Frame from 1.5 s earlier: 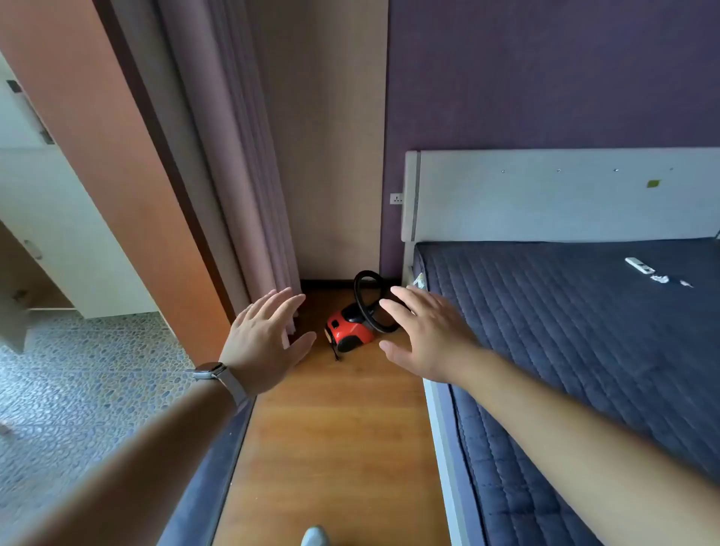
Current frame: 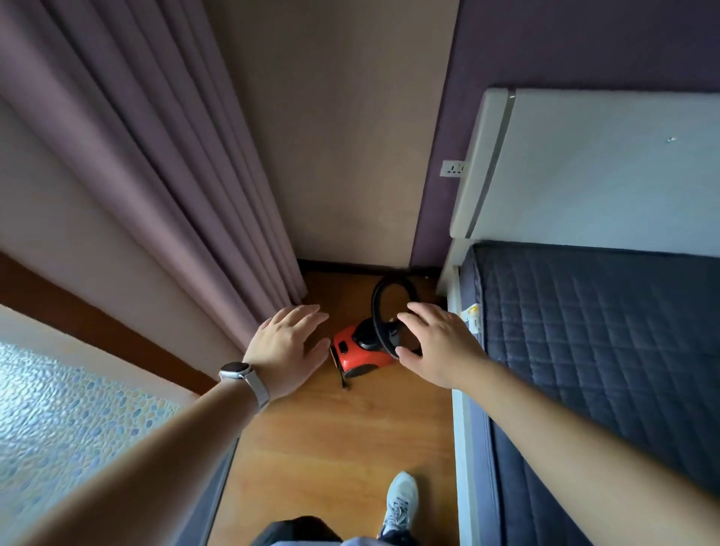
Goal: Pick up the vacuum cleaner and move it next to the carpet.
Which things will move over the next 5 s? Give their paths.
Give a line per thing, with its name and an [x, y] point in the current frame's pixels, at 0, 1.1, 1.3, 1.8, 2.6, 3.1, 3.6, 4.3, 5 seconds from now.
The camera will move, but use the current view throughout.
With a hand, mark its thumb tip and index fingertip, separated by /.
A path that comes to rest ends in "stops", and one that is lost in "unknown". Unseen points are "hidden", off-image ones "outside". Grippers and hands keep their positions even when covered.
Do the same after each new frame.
red and black vacuum cleaner: [366, 346] [366, 346] [366, 346] [367, 347] [361, 351] [344, 339] [361, 324] [486, 339] [558, 411]
left hand: [326, 339]/[324, 316] [361, 317]/[361, 309] [365, 328]/[363, 321] [372, 334]/[368, 324] [372, 332]/[365, 332] [363, 308]/[348, 311] [388, 285]/[378, 268] [562, 297]/[543, 275] [671, 447]/[680, 432]
right hand: [400, 348]/[402, 320] [385, 326]/[390, 315] [387, 342]/[391, 333] [383, 353]/[389, 344] [379, 335]/[387, 335] [369, 309]/[376, 307] [405, 280]/[417, 282] [588, 307]/[601, 314] [700, 497]/outside

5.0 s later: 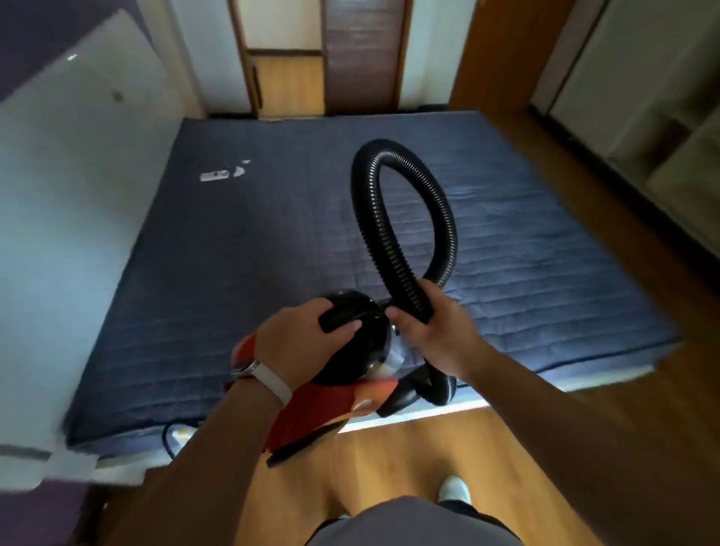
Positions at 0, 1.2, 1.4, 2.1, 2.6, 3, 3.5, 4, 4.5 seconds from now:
red and black vacuum cleaner: [326, 377] outside outside outside outside outside outside outside outside
left hand: [358, 318]/[340, 306] outside outside outside outside outside outside outside outside
right hand: [387, 312]/[399, 298] outside outside outside outside outside outside outside outside

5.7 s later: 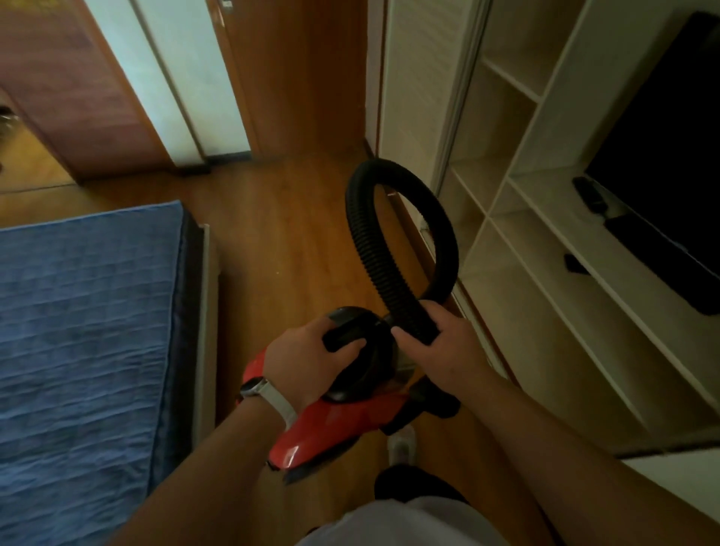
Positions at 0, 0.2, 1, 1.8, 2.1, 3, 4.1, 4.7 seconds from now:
red and black vacuum cleaner: [332, 396] [341, 344] [352, 184] [313, 107] [317, 89] [238, 60] [143, 37] [82, 41]
left hand: [359, 336]/[342, 318] [356, 291]/[339, 283] [360, 149]/[345, 158] [321, 87]/[312, 91] [321, 61]/[312, 71] [239, 44]/[234, 51] [129, 27]/[126, 34] [70, 32]/[68, 40]
right hand: [393, 329]/[396, 321] [380, 280]/[382, 270] [370, 141]/[371, 136] [335, 78]/[337, 68] [331, 66]/[333, 67] [248, 37]/[250, 38] [134, 20]/[134, 20] [77, 24]/[74, 23]

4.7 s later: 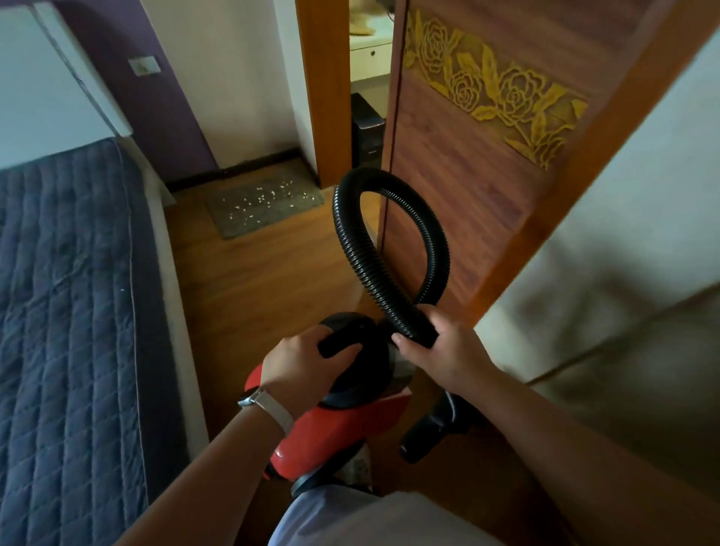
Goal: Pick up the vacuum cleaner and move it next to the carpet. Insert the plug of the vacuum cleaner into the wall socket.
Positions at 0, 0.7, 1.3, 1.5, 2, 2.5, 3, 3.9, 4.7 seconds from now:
red and black vacuum cleaner: [332, 400] [333, 208] [256, 174] [215, 164] [181, 150] [200, 174] [217, 222] [227, 240] [220, 237]
left hand: [358, 342]/[339, 343] [333, 172]/[320, 176] [252, 142]/[244, 153] [218, 137]/[212, 148] [188, 132]/[184, 143] [206, 164]/[203, 170] [223, 212]/[221, 217] [230, 228]/[228, 230] [218, 243]/[213, 241]
right hand: [396, 338]/[401, 324] [367, 165]/[366, 150] [285, 141]/[285, 138] [249, 132]/[249, 128] [215, 125]/[216, 121] [232, 156]/[236, 156] [237, 202]/[243, 201] [240, 229]/[242, 224] [221, 229]/[219, 224]

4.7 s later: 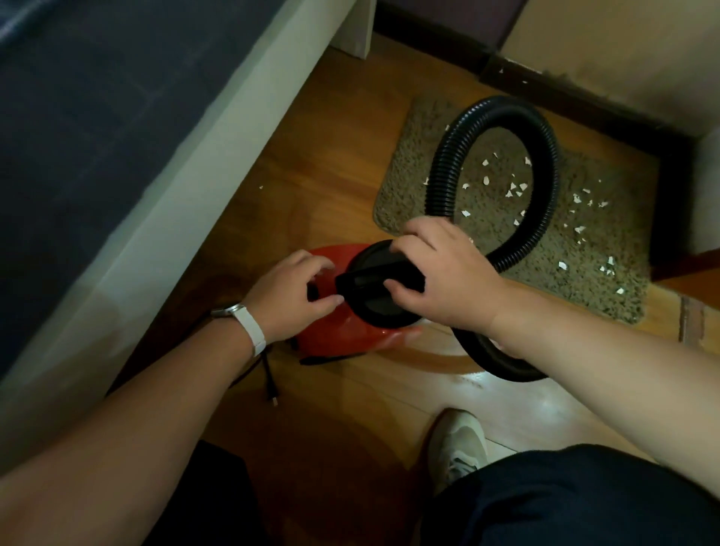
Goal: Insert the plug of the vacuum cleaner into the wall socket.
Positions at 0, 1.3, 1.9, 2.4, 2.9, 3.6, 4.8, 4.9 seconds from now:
red and black vacuum cleaner: [360, 299] [385, 294] [399, 283] [395, 277] [388, 291] [385, 298] [395, 301] [395, 301]
black power plug with cord: [272, 391] [272, 391] [266, 393] [271, 388] [303, 355] [305, 353] stops
left hand: [343, 295]/[337, 265] [281, 298]/[289, 298] [293, 286]/[291, 302] [269, 315]/[252, 325] [233, 231]/[231, 260] [279, 273]/[272, 282] [279, 360]/[282, 351] [288, 355]/[295, 345]
right hand: [387, 279]/[396, 249] [381, 296]/[401, 276] [386, 279]/[404, 259] [387, 277]/[407, 257] [380, 290]/[401, 272] [365, 300]/[385, 277] [289, 301]/[302, 301] [288, 302]/[298, 303]

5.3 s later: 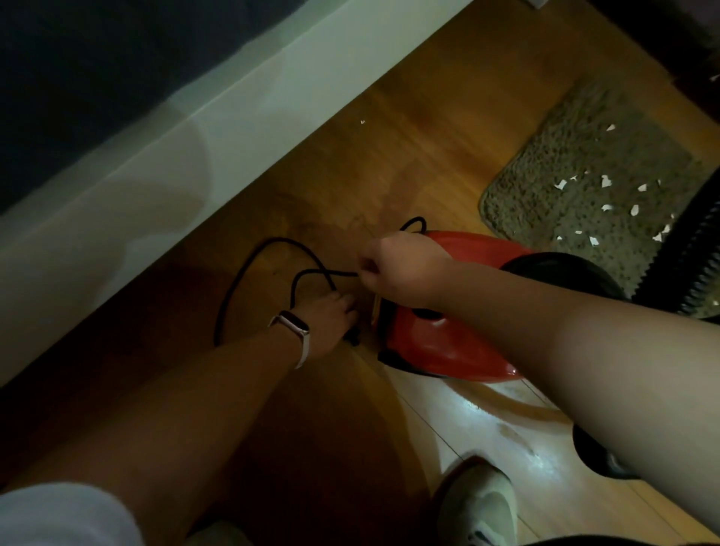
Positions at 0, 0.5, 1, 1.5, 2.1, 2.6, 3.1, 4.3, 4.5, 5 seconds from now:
black power plug with cord: [352, 333] [316, 242] [321, 105] outside hidden hidden hidden hidden hidden hidden
left hand: [346, 319]/[351, 311] [310, 245]/[320, 231] [311, 127]/[350, 106] unknown
right hand: [360, 267]/[370, 274] [358, 261]/[355, 248] [300, 209]/[317, 235] [486, 251]/[604, 366] unknown

